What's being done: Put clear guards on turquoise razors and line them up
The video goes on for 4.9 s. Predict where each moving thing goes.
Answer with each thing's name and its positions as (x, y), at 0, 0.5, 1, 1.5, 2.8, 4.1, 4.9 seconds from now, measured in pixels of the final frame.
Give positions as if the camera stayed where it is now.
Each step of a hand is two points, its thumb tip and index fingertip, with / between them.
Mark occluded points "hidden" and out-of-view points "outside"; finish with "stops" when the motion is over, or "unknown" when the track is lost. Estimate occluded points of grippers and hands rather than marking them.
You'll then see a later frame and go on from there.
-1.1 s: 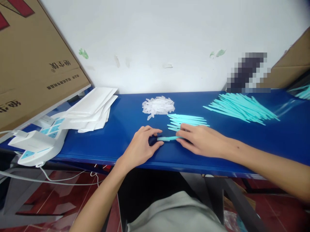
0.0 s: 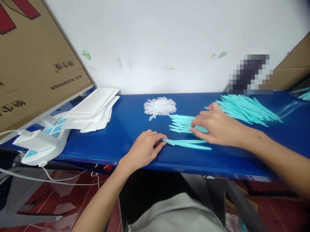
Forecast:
turquoise razor: hidden (191, 131) (189, 131) (192, 133) (192, 129) (193, 112) (187, 125)
clear razor guard: hidden hidden (152, 117) (154, 115) (166, 131) (168, 129) (167, 129)
left hand: (165, 142)/(167, 141) (157, 135)/(165, 131) (153, 105)/(154, 105) (150, 115)/(157, 114) (162, 122)/(173, 123) (166, 129)/(168, 130) (166, 130)/(168, 129)
right hand: (190, 130)/(196, 133) (194, 132)/(195, 133) (193, 132)/(192, 133) (196, 134)/(197, 135) (197, 134)/(200, 134) (197, 113)/(193, 113) (191, 124)/(183, 122)

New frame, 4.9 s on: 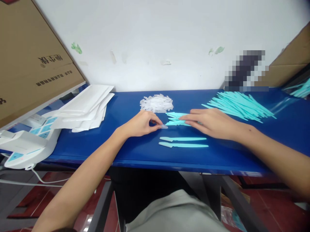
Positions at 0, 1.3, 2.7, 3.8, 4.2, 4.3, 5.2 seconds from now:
turquoise razor: (184, 123) (179, 127) (185, 133) stops
left hand: (163, 128)/(165, 128) (167, 128)/(165, 127) (149, 111)/(152, 108) (149, 112)/(153, 107) (152, 113)/(157, 107) (156, 112)/(160, 107) (163, 125)/(161, 123)
right hand: (188, 122)/(180, 120) (179, 128)/(174, 126) (189, 125)/(189, 123) (192, 130)/(193, 130) (190, 130)/(193, 129) (190, 130)/(193, 130) (189, 125)/(192, 125)

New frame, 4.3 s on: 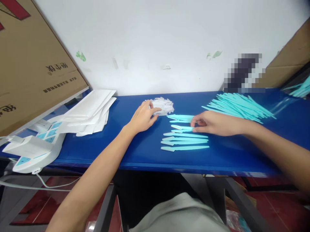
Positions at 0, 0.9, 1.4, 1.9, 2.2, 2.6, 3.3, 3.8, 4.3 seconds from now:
turquoise razor: (190, 128) (190, 124) (190, 116) (191, 108) (192, 109) (191, 113) (190, 114) stops
clear razor guard: hidden (166, 126) (165, 124) (167, 128) (164, 127) (161, 133) (159, 127) (159, 122) (162, 125)
left hand: (158, 115)/(161, 109) (165, 128)/(162, 126) (165, 125)/(162, 125) (166, 132)/(170, 129) (164, 130)/(168, 130) (156, 136)/(162, 133) (159, 130)/(163, 127) (162, 125)/(164, 122) (165, 126)/(163, 127)
right hand: (191, 132)/(194, 132) (190, 127)/(193, 127) (189, 117)/(190, 118) (192, 111)/(186, 108) (192, 111)/(188, 109) (191, 115)/(186, 113) (191, 116)/(185, 112) stops

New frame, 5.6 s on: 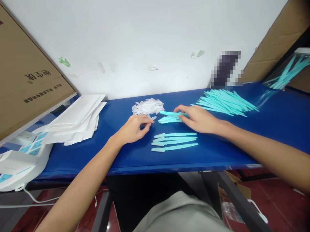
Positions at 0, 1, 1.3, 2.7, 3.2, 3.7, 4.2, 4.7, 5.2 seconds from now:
turquoise razor: (179, 114) (177, 122) (177, 124) (175, 128) (177, 129) (180, 129) stops
clear razor guard: (153, 119) (156, 128) (157, 128) (161, 128) (165, 130) stops
left hand: (149, 124)/(155, 124) (159, 136)/(159, 135) (160, 134)/(158, 134) (162, 131)/(159, 131) (163, 132)/(161, 130) (145, 114)/(144, 118) (144, 100)/(144, 106) (142, 104)/(142, 112) (144, 108)/(144, 112)
right hand: (180, 116)/(174, 113) (180, 122)/(172, 123) (180, 124)/(172, 125) (176, 127)/(167, 127) (176, 128)/(176, 128) (181, 122)/(180, 120) (182, 120)/(182, 122) (180, 116)/(179, 117) (179, 117)/(180, 118)

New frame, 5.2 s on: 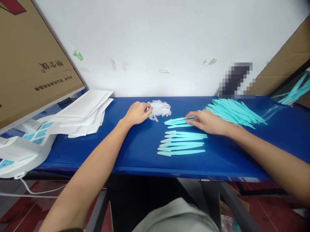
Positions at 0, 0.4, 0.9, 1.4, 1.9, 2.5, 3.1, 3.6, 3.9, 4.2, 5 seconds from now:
turquoise razor: (187, 126) (187, 125) (187, 126) (187, 126) (186, 112) (188, 114) (189, 114) (186, 122) (186, 123) (186, 123) (181, 126)
clear razor guard: (155, 119) (155, 119) (156, 118) (156, 118) (158, 120) (160, 120) (160, 123) (167, 125) (168, 125) (168, 125) (171, 125)
left hand: (151, 108)/(151, 113) (155, 116)/(155, 112) (152, 120)/(158, 120) (151, 119)/(157, 118) (158, 121)/(158, 122) (161, 121)/(155, 122) (158, 124)/(159, 126) (165, 126)/(166, 127) (166, 126)/(168, 127) (166, 126)/(168, 127) (169, 125)/(170, 127)
right hand: (186, 122)/(186, 122) (188, 118)/(189, 120) (190, 126)/(187, 125) (189, 126)/(191, 126) (190, 114)/(185, 111) (187, 120)/(183, 115) (187, 116)/(185, 114) (188, 123)/(181, 121) (187, 124)/(179, 122) (188, 123)/(178, 120) (186, 126)/(174, 124)

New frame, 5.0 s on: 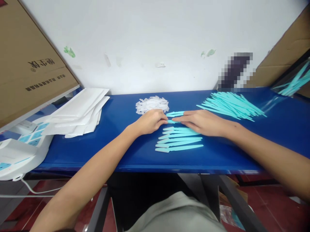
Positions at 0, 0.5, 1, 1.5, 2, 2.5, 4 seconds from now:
turquoise razor: (182, 113) (182, 113) (185, 113) (184, 113) (185, 114) (191, 116) (192, 114)
turquoise razor: hidden hidden (183, 114) (183, 115) (184, 114) (189, 118) (189, 115)
left hand: (167, 121)/(168, 123) (170, 121)/(171, 123) (146, 105)/(146, 107) (150, 112)/(150, 112) (149, 112)/(149, 112) (147, 112)/(149, 112) (160, 117)/(168, 116)
right hand: (184, 122)/(172, 120) (181, 122)/(178, 122) (186, 115)/(184, 113) (185, 114)/(182, 115) (187, 113)/(185, 114) (193, 120)/(193, 119) (191, 116)/(192, 116)

